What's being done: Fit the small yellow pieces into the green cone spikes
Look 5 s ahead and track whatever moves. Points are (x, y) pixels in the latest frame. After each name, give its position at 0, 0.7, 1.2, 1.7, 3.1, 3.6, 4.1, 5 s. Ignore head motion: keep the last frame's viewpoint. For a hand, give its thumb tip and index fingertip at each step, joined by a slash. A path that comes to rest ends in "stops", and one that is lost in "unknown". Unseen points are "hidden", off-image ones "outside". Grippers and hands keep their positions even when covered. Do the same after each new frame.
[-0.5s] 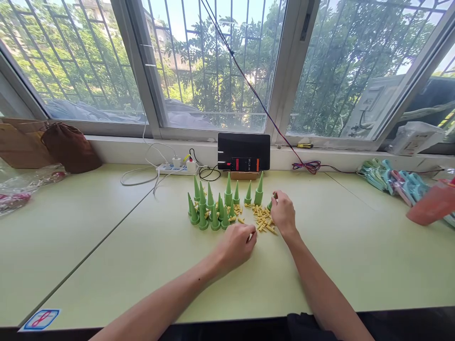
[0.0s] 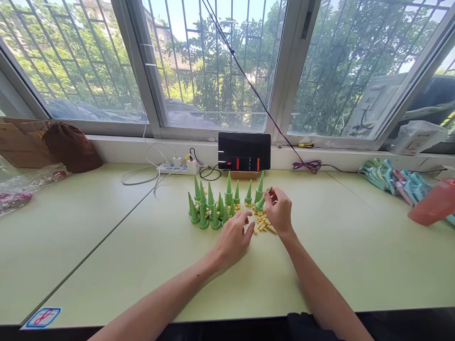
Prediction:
green cone spike: (262, 201) (255, 211) (255, 213) (244, 201) (247, 203) (241, 198) (240, 195) (241, 193)
small yellow peg: hidden hidden hidden hidden (257, 207) (251, 200) (248, 198) (246, 199)
left hand: (253, 223)/(254, 218) (258, 218)/(258, 215) (260, 220)/(260, 219) (250, 211)/(248, 211) (251, 213)/(250, 213) (244, 206)/(244, 202) (242, 205)/(241, 196) (240, 204)/(240, 195)
right hand: (267, 192)/(265, 195) (256, 195)/(256, 201) (255, 196)/(254, 202) (261, 204)/(258, 205) (259, 205)/(256, 208) (251, 200)/(252, 203) (250, 201)/(244, 194) (249, 202)/(244, 205)

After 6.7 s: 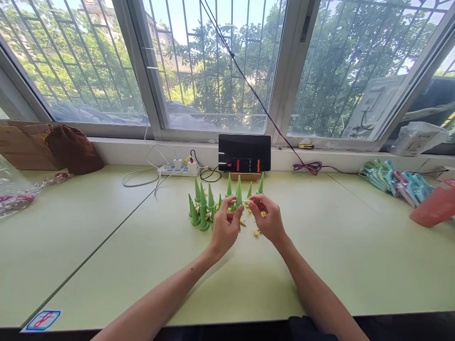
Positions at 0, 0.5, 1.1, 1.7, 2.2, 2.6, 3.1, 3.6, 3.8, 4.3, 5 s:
right hand: (250, 203)/(249, 202) (251, 202)/(251, 210) (250, 203)/(248, 200) (249, 204)/(248, 208) (251, 202)/(253, 214) (245, 208)/(245, 201) (248, 205)/(246, 208) (252, 202)/(250, 208) (252, 202)/(249, 204) (249, 204)/(249, 198) (247, 206)/(246, 203)

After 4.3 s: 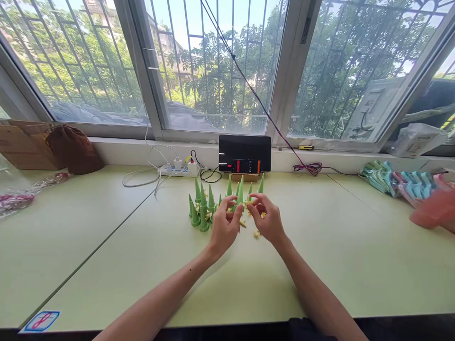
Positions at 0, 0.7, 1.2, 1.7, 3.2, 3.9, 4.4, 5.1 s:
right hand: (249, 205)/(249, 199) (247, 207)/(246, 204) (246, 210)/(247, 208) (244, 212)/(248, 220) (245, 209)/(242, 205) (250, 205)/(249, 213) (252, 203)/(251, 213) (249, 204)/(248, 206)

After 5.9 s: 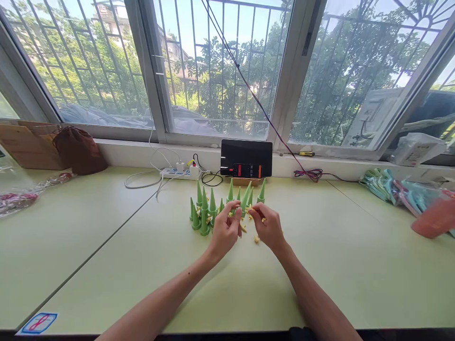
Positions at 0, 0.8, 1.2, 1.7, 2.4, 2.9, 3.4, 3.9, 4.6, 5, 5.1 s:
green cone spike: (245, 199) (245, 199) (243, 198) (247, 201) (246, 203) (243, 210) (247, 214) (247, 206) (242, 210) (246, 210) (247, 211)
left hand: (243, 209)/(243, 206) (243, 210)/(241, 206) (244, 209)/(241, 205) (245, 212)/(244, 205) (239, 206)/(239, 216) (243, 208)/(242, 223) (249, 213)/(245, 218) (246, 214)/(247, 214) (236, 202)/(251, 229) (242, 206)/(253, 224) (243, 207)/(253, 223)
right hand: (251, 209)/(252, 216) (251, 210)/(248, 212) (250, 209)/(245, 210) (251, 209)/(247, 211) (255, 206)/(250, 209) (253, 208)/(247, 211) (255, 207)/(251, 209) (256, 207)/(252, 209) (254, 208)/(250, 207) stops

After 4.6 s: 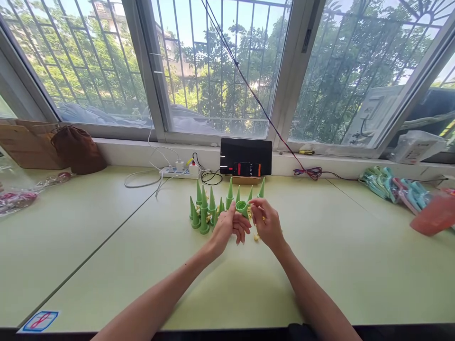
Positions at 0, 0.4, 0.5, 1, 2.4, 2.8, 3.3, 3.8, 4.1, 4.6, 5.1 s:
green cone spike: (242, 208) (245, 209) (247, 209) (246, 205) (247, 211) (250, 215) (246, 206) (242, 208) (243, 208) (246, 211) (245, 204)
left hand: (236, 201)/(250, 228) (241, 204)/(252, 223) (242, 206)/(252, 221) (249, 212)/(251, 215) (246, 208)/(249, 223) (252, 216)/(246, 221) (247, 213)/(246, 213) (238, 202)/(250, 229) (238, 202)/(251, 228) (243, 205)/(246, 217) (248, 211)/(251, 209)

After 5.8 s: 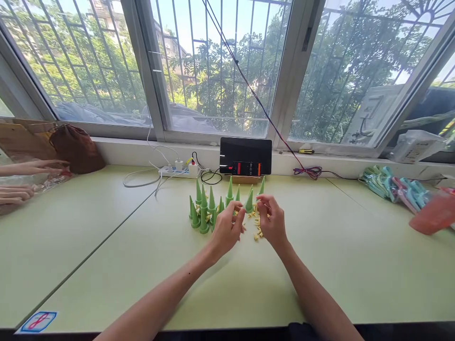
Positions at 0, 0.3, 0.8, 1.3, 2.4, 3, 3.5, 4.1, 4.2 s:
green cone spike: (250, 202) (248, 205) (246, 209) (249, 214) (246, 205) (243, 209) (246, 211) (246, 205) (247, 206)
left hand: (246, 210)/(245, 211) (243, 205)/(246, 226) (245, 205)/(249, 224) (249, 210)/(245, 219) (239, 203)/(247, 228) (238, 202)/(252, 230) (245, 205)/(250, 217) (250, 212)/(248, 217) (250, 213)/(250, 214)

